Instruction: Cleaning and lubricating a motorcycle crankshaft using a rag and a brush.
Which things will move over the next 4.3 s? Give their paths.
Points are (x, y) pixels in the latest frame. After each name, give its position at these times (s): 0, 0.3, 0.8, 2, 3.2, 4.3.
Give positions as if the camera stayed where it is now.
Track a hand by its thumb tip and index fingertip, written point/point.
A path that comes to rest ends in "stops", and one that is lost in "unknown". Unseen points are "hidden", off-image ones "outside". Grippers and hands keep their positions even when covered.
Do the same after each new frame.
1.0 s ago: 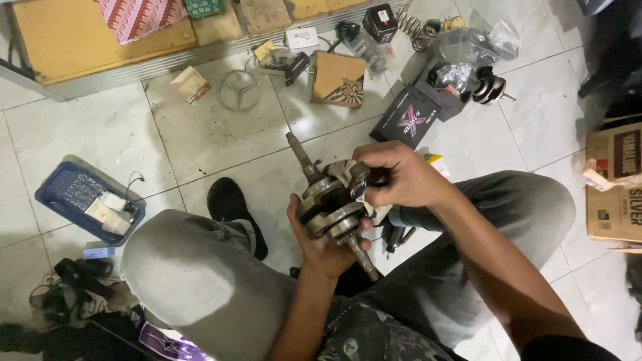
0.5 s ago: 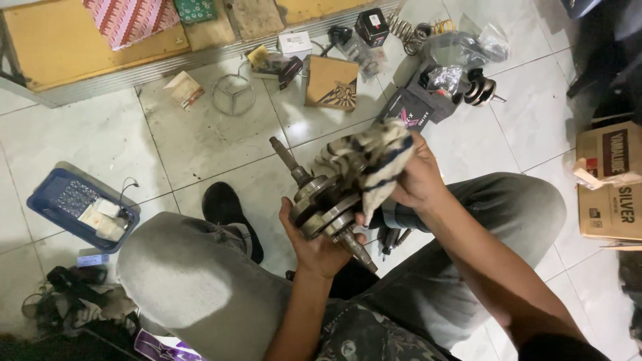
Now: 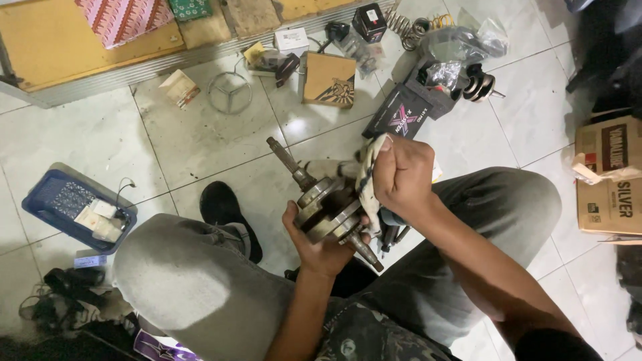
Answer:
metal motorcycle crankshaft: (328, 209) (325, 211) (325, 215) (311, 213) (324, 215) (322, 219)
white rag with dark stripes: (367, 178) (368, 182) (394, 165) (337, 186) (339, 203) hidden
left hand: (288, 201)/(343, 188) (283, 203)/(343, 187) (278, 210)/(339, 188) (268, 216)/(315, 186) (285, 201)/(337, 190) (284, 214)/(318, 199)
right hand: (380, 143)/(381, 157) (369, 157)/(375, 161) (403, 121)/(397, 141) (363, 197)/(338, 185) (352, 208)/(340, 192) (376, 237)/(346, 230)

